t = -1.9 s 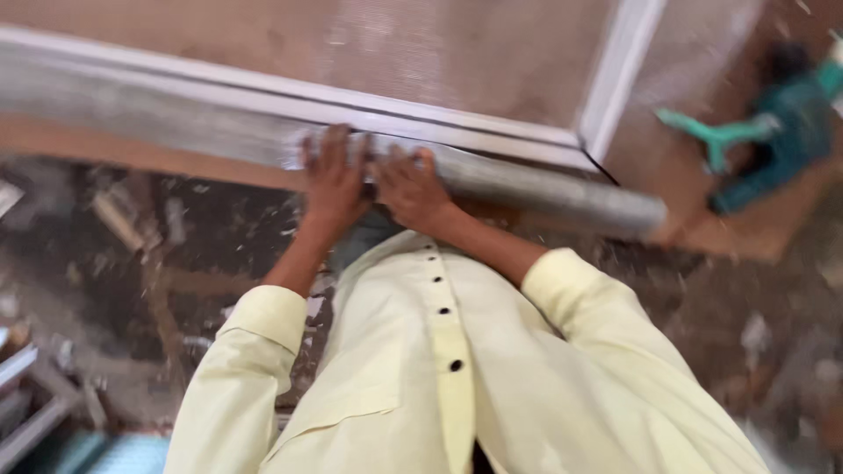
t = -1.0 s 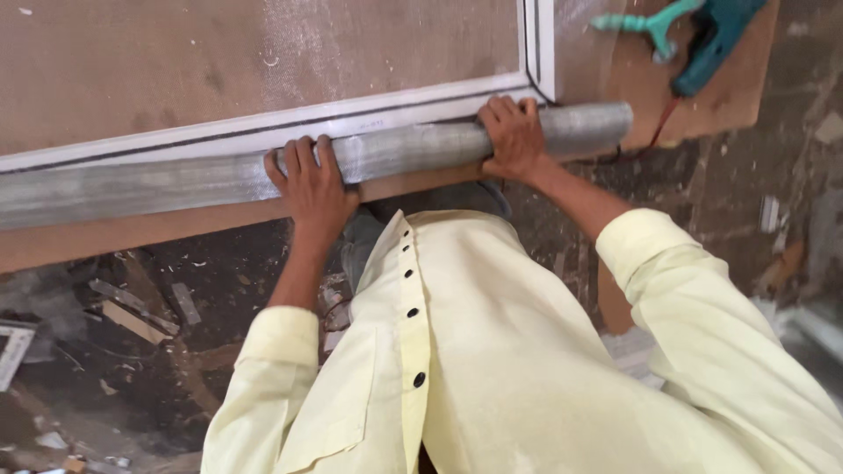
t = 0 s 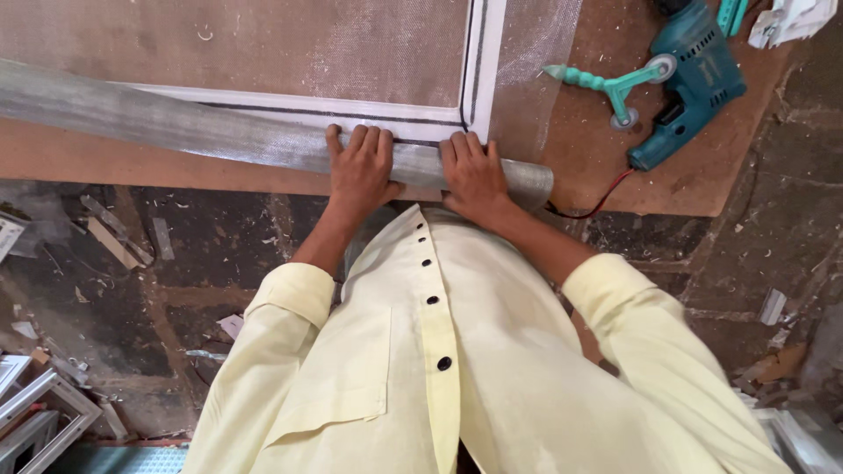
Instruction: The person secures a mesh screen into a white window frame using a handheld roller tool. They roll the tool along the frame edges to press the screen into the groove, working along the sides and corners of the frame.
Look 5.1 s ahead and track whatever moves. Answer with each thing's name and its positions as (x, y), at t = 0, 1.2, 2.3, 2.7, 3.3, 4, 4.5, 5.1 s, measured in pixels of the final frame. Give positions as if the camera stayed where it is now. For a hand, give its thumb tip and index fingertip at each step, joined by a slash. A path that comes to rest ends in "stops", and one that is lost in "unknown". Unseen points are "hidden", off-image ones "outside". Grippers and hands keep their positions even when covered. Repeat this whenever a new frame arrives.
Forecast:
roll of gray screen mesh: (244, 136) (241, 136) (290, 154) (299, 162) (313, 166) (324, 172) (337, 171) (346, 164)
teal spline roller tool: (610, 86) (610, 86) (610, 86) (610, 86) (614, 109) (560, 102) (519, 111) (495, 98)
left hand: (396, 183)/(387, 142) (423, 186)/(421, 158) (442, 181)/(439, 163) (448, 191)/(439, 164) (448, 195)/(451, 138) (450, 200)/(453, 134) (459, 193)/(451, 135) (451, 192)/(449, 135)
right hand: (453, 193)/(450, 147) (454, 195)/(446, 151) (453, 199)/(453, 156) (505, 165)/(509, 131) (615, 124)/(620, 92) (545, 109)/(555, 68) (498, 123)/(501, 102) (468, 118)/(464, 105)

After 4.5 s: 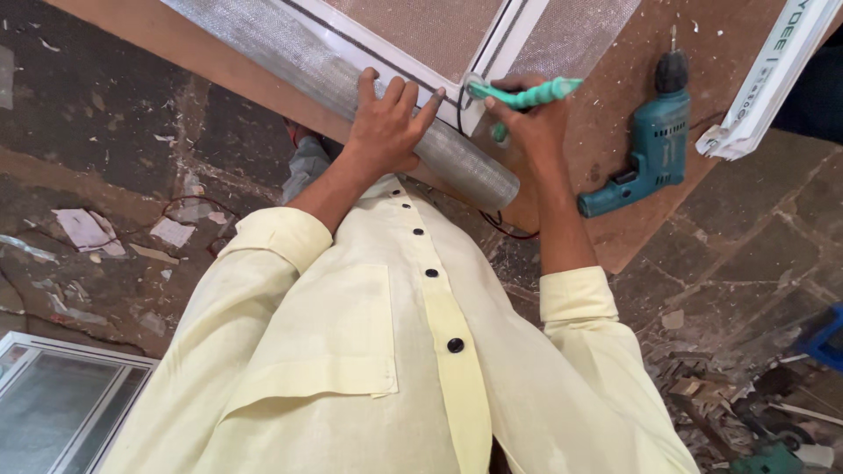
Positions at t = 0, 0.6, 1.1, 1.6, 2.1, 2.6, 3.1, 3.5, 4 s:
roll of gray screen mesh: (296, 63) (309, 62) (310, 70) (318, 66) (319, 62) (318, 59) (324, 56) (324, 54) (323, 43)
teal spline roller tool: (514, 99) (500, 74) (514, 76) (492, 55) (483, 39) (462, 27) (432, 9) outside outside
left hand: (419, 153)/(442, 88) (411, 150)/(439, 88) (420, 129)/(432, 91) (415, 117)/(426, 85) (412, 118)/(421, 90) (415, 118)/(423, 91) (422, 122)/(424, 89) (423, 132)/(427, 82) (420, 153)/(434, 88)
right hand: (489, 100)/(501, 82) (465, 80)/(468, 65) (473, 95)/(480, 80) (464, 80)/(475, 66) (454, 74)/(469, 57) (430, 62)/(443, 43) (403, 47)/(414, 28) (385, 32)/(398, 13) (366, 12)/outside

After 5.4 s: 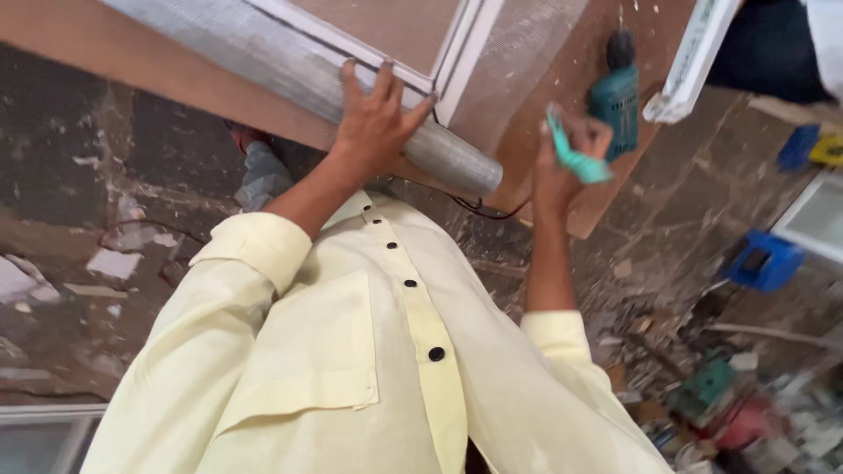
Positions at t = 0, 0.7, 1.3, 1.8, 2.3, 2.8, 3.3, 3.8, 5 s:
roll of gray screen mesh: (270, 63) (257, 45) (257, 47) (249, 37) (229, 6) outside outside outside (198, 19)
teal spline roller tool: (569, 153) (479, 206) (526, 200) (526, 211) (354, 87) outside (252, 54) (390, 84) (412, 97)
black rubber spline cord: (436, 105) (434, 115) (479, 140) (450, 176) (429, 101) (343, 13) (313, 13) (370, 19) (339, 58)
left hand: (411, 143)/(438, 90) (408, 164)/(438, 95) (414, 163)/(436, 90) (398, 153)/(429, 72) (414, 130)/(434, 94) (421, 135)/(438, 78) (412, 112)/(427, 67) (394, 113)/(403, 73) (368, 128)/(379, 70)
right hand: (549, 120)/(567, 111) (482, 211)/(493, 192) (527, 204)/(535, 188) (492, 212)/(499, 210) (349, 91)/(356, 70) (260, 8)/outside (289, 69)/(293, 49) (392, 93)/(394, 74) (397, 88)/(414, 78)

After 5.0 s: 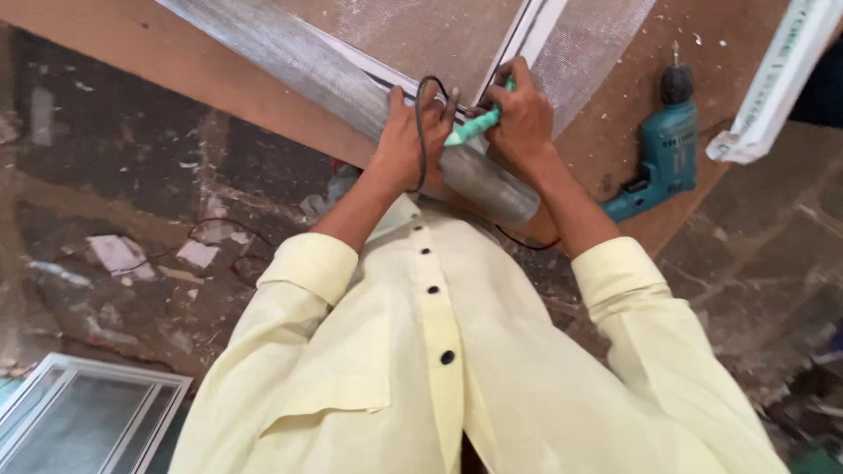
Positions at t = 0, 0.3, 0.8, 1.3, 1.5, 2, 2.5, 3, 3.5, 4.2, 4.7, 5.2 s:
roll of gray screen mesh: (310, 68) (304, 71) (325, 75) (340, 92) (347, 91) (358, 93) (361, 101) (374, 85) (354, 89) (365, 90) (355, 89) (356, 86)
teal spline roller tool: (487, 120) (467, 110) (520, 116) (522, 112) (518, 120) (505, 108) (491, 101) (474, 95) (469, 95) (488, 86) (463, 95) (464, 94)
black rubber spline cord: (421, 90) (407, 91) (418, 87) (418, 89) (422, 86) (428, 87) (430, 88) (442, 73) (428, 90) (426, 86) (417, 85) (411, 86)
left hand: (445, 150)/(456, 97) (435, 171)/(451, 92) (435, 165)/(447, 91) (442, 153)/(447, 86) (440, 158)/(447, 87) (440, 158)/(448, 84) (442, 143)/(445, 90) (443, 135)/(454, 110) (445, 139)/(447, 95) (442, 129)/(441, 87) (433, 118)/(432, 81) (434, 123)/(431, 118)
right hand: (473, 112)/(490, 102) (465, 108)/(475, 94) (499, 89)/(508, 75) (490, 111)/(500, 99) (487, 113)/(494, 91) (476, 106)/(478, 93) (466, 101)/(466, 88) (453, 88)/(447, 73) (450, 89)/(450, 77) (469, 91)/(467, 78) (447, 88)/(443, 74) (446, 92)/(448, 81)

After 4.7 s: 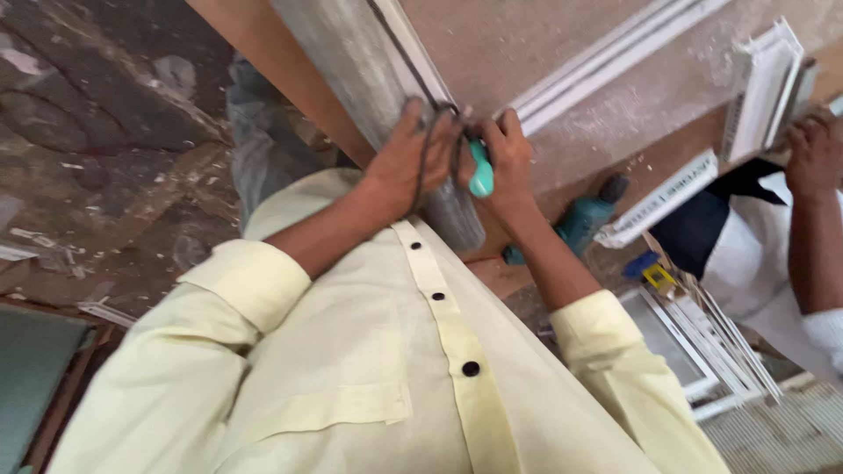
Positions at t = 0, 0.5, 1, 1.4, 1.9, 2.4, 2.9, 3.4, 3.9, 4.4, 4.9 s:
roll of gray screen mesh: (362, 76) (366, 75) (361, 70) (362, 69) (353, 72) (364, 86) (348, 101) (354, 75) (349, 58) (355, 64) (343, 40)
teal spline roller tool: (479, 163) (480, 161) (485, 146) (510, 120) (512, 180) (486, 160) (488, 146) (474, 152) (463, 157) stops
black rubber spline cord: (435, 118) (426, 113) (429, 105) (431, 113) (424, 112) (430, 119) (403, 133) (411, 110) (379, 102) (384, 118) (420, 119)
left hand: (436, 161)/(452, 126) (432, 164)/(429, 155) (413, 187)/(418, 153) (433, 176)/(434, 155) (412, 185)/(440, 131) (428, 176)/(439, 137) (414, 175)/(440, 124) (401, 174)/(416, 141) (374, 152)/(423, 128) (358, 101)/(374, 12) (404, 126)/(408, 110)
right hand: (466, 144)/(472, 132) (463, 147)/(473, 141) (461, 138)/(469, 132) (469, 125)/(483, 124) (474, 166)/(481, 166) (461, 140)/(469, 140) (454, 134)/(469, 137) (446, 141)/(457, 141) stops

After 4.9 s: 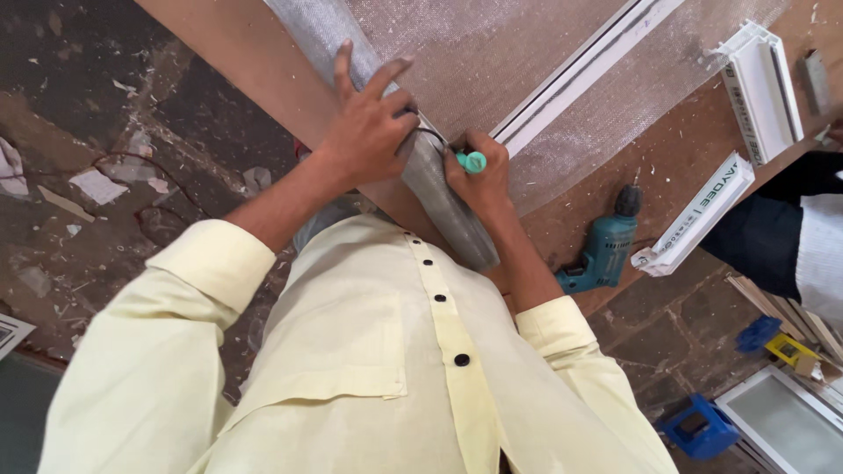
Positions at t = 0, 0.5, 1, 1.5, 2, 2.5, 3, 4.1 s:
roll of gray screen mesh: (349, 68) (358, 80) (352, 93) (348, 102) (343, 93) (339, 93) (350, 110) (381, 146)
teal spline roller tool: (468, 161) (466, 160) (464, 156) (462, 158) (440, 119) (417, 114) (464, 177) (483, 200)
black rubber spline cord: (421, 129) (427, 121) (420, 112) (416, 111) (402, 102) (390, 97) (412, 119) (410, 107)
left hand: (407, 135)/(408, 120) (404, 95)/(410, 84) (393, 96)/(391, 80) (391, 90)/(387, 75) (392, 97)/(383, 77) (384, 99)/(379, 85) (385, 96)/(378, 85) (389, 101)/(387, 88)
right hand: (448, 150)/(458, 149) (449, 152)/(458, 151) (447, 148)/(455, 145) (436, 141)/(447, 142) (413, 113)/(420, 110) (400, 104)/(404, 101) (443, 173)/(452, 160) (471, 185)/(461, 167)

